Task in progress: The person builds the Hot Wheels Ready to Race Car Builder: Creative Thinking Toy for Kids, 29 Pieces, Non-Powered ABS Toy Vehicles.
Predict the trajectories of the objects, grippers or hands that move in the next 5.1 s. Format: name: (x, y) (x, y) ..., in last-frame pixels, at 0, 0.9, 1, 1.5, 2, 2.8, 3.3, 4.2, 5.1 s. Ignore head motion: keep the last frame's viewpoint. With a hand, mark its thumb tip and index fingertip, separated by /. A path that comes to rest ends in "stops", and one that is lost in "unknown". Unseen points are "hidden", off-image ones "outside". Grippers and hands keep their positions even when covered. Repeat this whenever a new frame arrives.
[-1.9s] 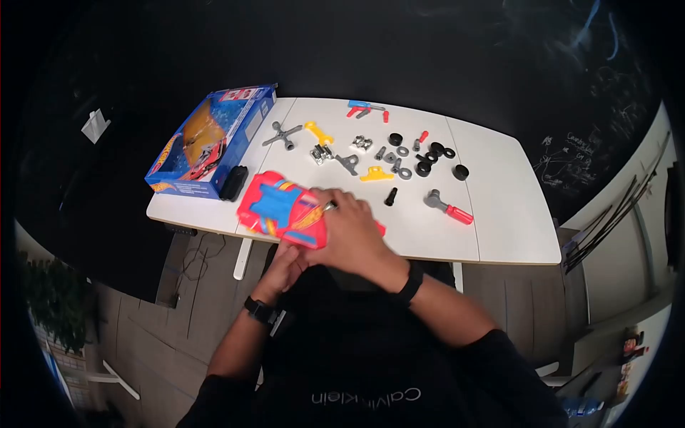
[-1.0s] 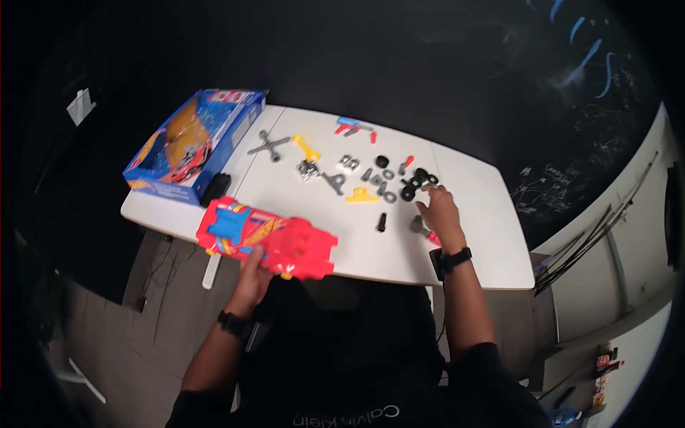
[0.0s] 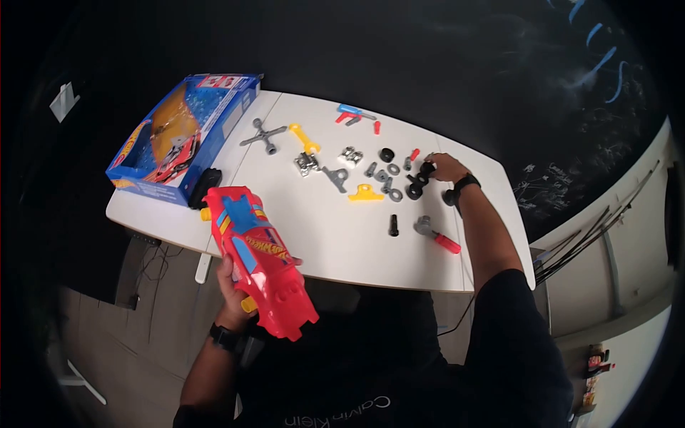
red and yellow toy car body: (259, 260) (265, 249) (265, 249) (269, 259) (271, 244) (264, 241) (245, 243) (240, 243) (249, 241)
black toy wheel: (428, 168) (276, 325) (282, 328) (299, 311) (286, 272) (278, 268) (260, 269) (250, 268) (263, 274)
left hand: (219, 251)/(275, 236) (248, 272)/(284, 241) (250, 270)/(285, 241) (262, 291)/(292, 246) (272, 289)/(277, 240) (265, 285)/(271, 238) (253, 287)/(253, 238) (235, 293)/(248, 232) (256, 290)/(259, 235)
right hand: (431, 174)/(426, 158) (292, 336)/(274, 295) (297, 338)/(285, 300) (303, 321)/(301, 279) (369, 273)/(386, 239) (429, 193)/(428, 180) (415, 164)/(408, 159) (434, 164)/(428, 158) (438, 178)/(443, 169)

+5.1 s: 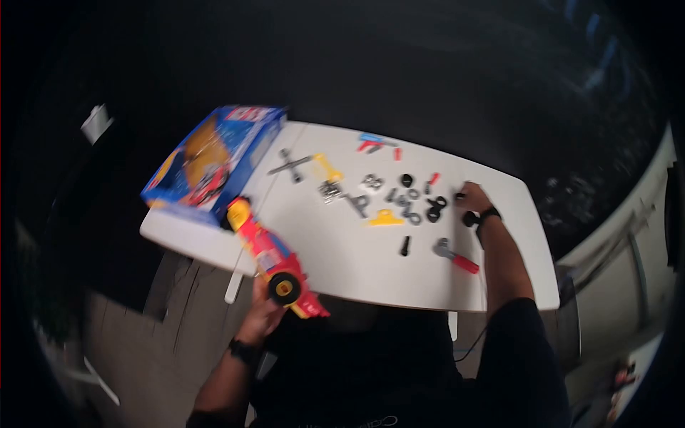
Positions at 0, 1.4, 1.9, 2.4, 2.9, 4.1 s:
red and yellow toy car body: (272, 258) (281, 266) (283, 272) (271, 265) stops
black toy wheel: (284, 288) (294, 298) (304, 303) (301, 299) (295, 292) (299, 292)
black washer ring: (459, 197) (262, 327) (284, 330) (285, 323) (289, 303) (289, 302)
black plastic bolt: (406, 246) (406, 246) (406, 246) (406, 246) (406, 246) (292, 301)
left hand: (275, 300)/(282, 254) (288, 312)/(281, 258) (299, 317)/(284, 257) (298, 317)/(270, 257) (286, 309)/(272, 255) (295, 307)/(272, 256)
right hand: (457, 201)/(462, 191) (298, 314)/(273, 297) (303, 321)/(294, 298) (291, 311)/(320, 300) (408, 259)/(419, 247) (318, 305)/(296, 298)

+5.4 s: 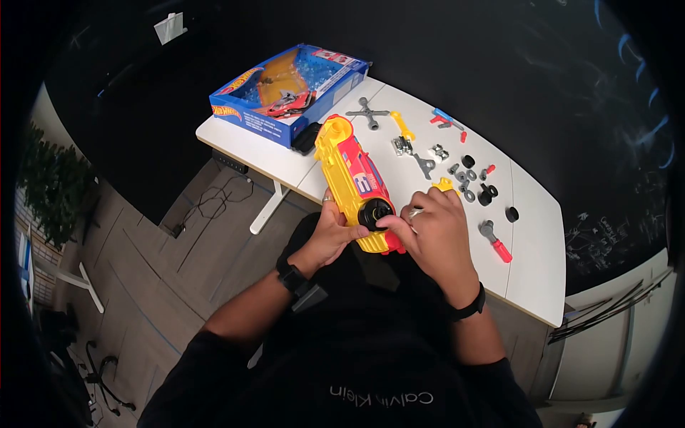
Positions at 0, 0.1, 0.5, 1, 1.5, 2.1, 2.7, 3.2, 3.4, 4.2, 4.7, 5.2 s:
red and yellow toy car body: (358, 184) (357, 185) (358, 185) (355, 183) (351, 184) (351, 184) (358, 188) (354, 202) (355, 204) (348, 202) (357, 199) (357, 202)
black toy wheel: (375, 214) (374, 215) (378, 220) (372, 215) (374, 223) (379, 219) (375, 219) (375, 218) (373, 219) (384, 225) (387, 224) (390, 223)
black toy wheel: (512, 214) (512, 214) (512, 214) (512, 214) (512, 214) (512, 214) (512, 214) (512, 214) (512, 214) (497, 187) (384, 226) (375, 229)
left hand: (368, 227)/(354, 177) (369, 229)/(353, 178) (372, 233)/(354, 177) (371, 229)/(353, 177) (381, 240)/(353, 181) (386, 235)/(346, 179) (346, 203)/(344, 177) (336, 206)/(350, 193) (329, 196)/(357, 190) (315, 182)/(367, 181) (348, 196)/(374, 194) (369, 219)/(364, 194)
right hand: (400, 221)/(394, 207) (394, 218)/(393, 205) (394, 217)/(390, 201) (389, 226)/(382, 200) (398, 232)/(385, 214) (404, 231)/(398, 212) (448, 235)/(456, 222) (505, 229)/(515, 228) (516, 220)/(526, 210) (493, 194)/(501, 176) (385, 247)/(382, 212) (423, 223)/(431, 204)

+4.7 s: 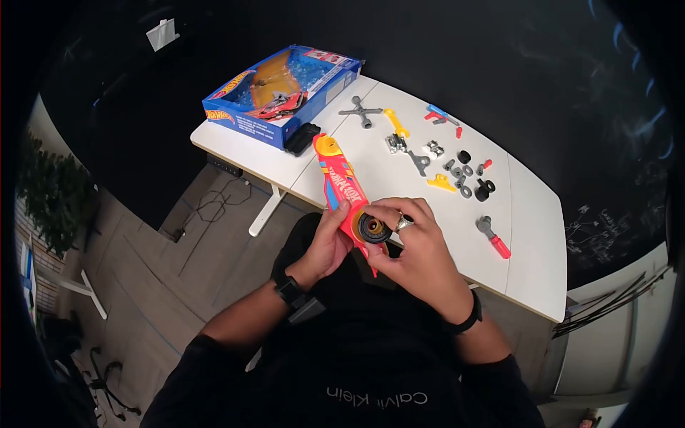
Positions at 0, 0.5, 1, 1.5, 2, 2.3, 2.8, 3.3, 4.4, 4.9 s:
black washer ring: (489, 185) (489, 185) (489, 185) (497, 167) (377, 221) (372, 217) (379, 222) stops
left hand: (339, 196)/(365, 193) (361, 219)/(356, 194) (360, 214)/(358, 193) (362, 209)/(351, 188) (360, 209)/(349, 185) (358, 208)/(341, 182) (370, 227)/(349, 183) (368, 228)/(349, 184) (361, 215)/(349, 186) (362, 215)/(352, 191)
right hand: (375, 247)/(370, 211) (414, 221)/(423, 201) (492, 189)/(489, 174) (494, 173)/(497, 159) (377, 232)/(373, 202) (369, 227)/(370, 202) (386, 206)/(381, 205) (381, 219)/(379, 206) (380, 226)/(379, 210) (487, 181)/(487, 172)

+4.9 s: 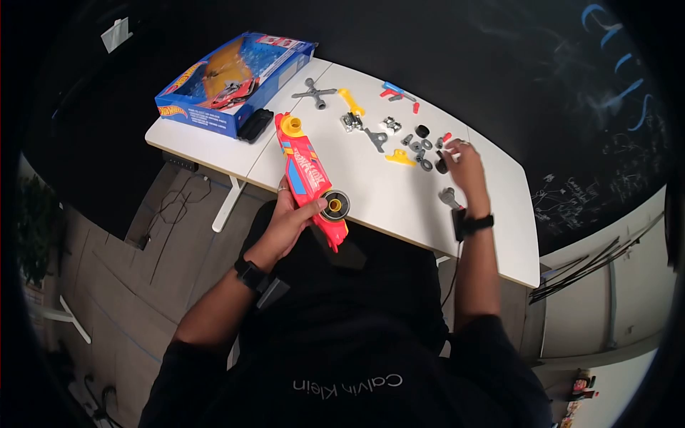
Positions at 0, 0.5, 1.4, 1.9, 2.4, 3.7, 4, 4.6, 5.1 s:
black plastic bolt: (439, 154) (445, 152) (352, 202) (337, 196) (337, 197) (342, 198) stops
right hand: (448, 153)/(447, 144) (451, 159)/(445, 155) (365, 211)/(363, 199) (363, 206)/(343, 199) (357, 195)/(355, 192) (354, 202)/(352, 190) (359, 206)/(356, 195) (352, 214)/(350, 197) (358, 209)/(351, 194)

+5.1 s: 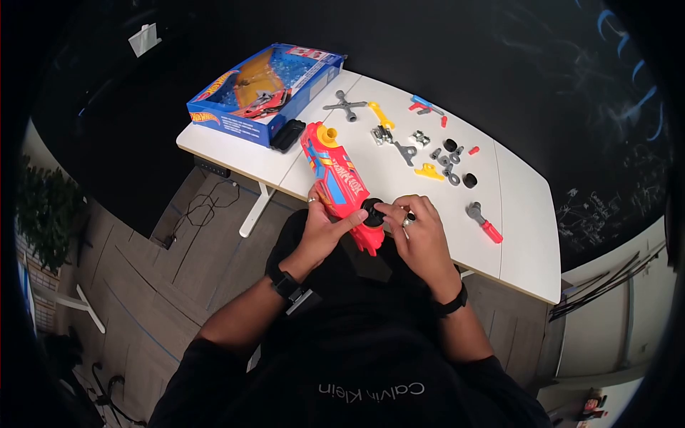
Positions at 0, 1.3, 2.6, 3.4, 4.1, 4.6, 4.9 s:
red and yellow toy car body: (340, 185) (342, 184) (352, 205) (390, 231) (384, 255) stops
black toy wheel: (372, 212) (374, 212) (350, 244) (400, 276) (393, 295) stops
black toy wheel: (470, 180) (470, 180) (470, 180) (438, 170) (387, 213) (379, 208) (385, 209)
black washer ring: hidden hidden (348, 244) (402, 276) (393, 298) stops
black plastic bolt: (376, 211) (378, 211) (346, 245) (404, 278) (393, 300) stops
gray washer ring: (454, 179) (454, 179) (454, 179) (454, 179) (454, 179) (457, 183) (442, 172)
left hand: (363, 210)/(339, 178) (366, 213)/(339, 175) (331, 201)/(364, 199) (390, 247)/(386, 196) (379, 214)/(385, 200) (369, 208)/(379, 199) (372, 206)/(376, 194)
right hand: (388, 221)/(382, 206) (380, 217)/(387, 209) (473, 191)/(479, 183) (444, 185)/(446, 164) (422, 220)/(415, 187) (457, 187)/(463, 179) (441, 178)/(445, 167)

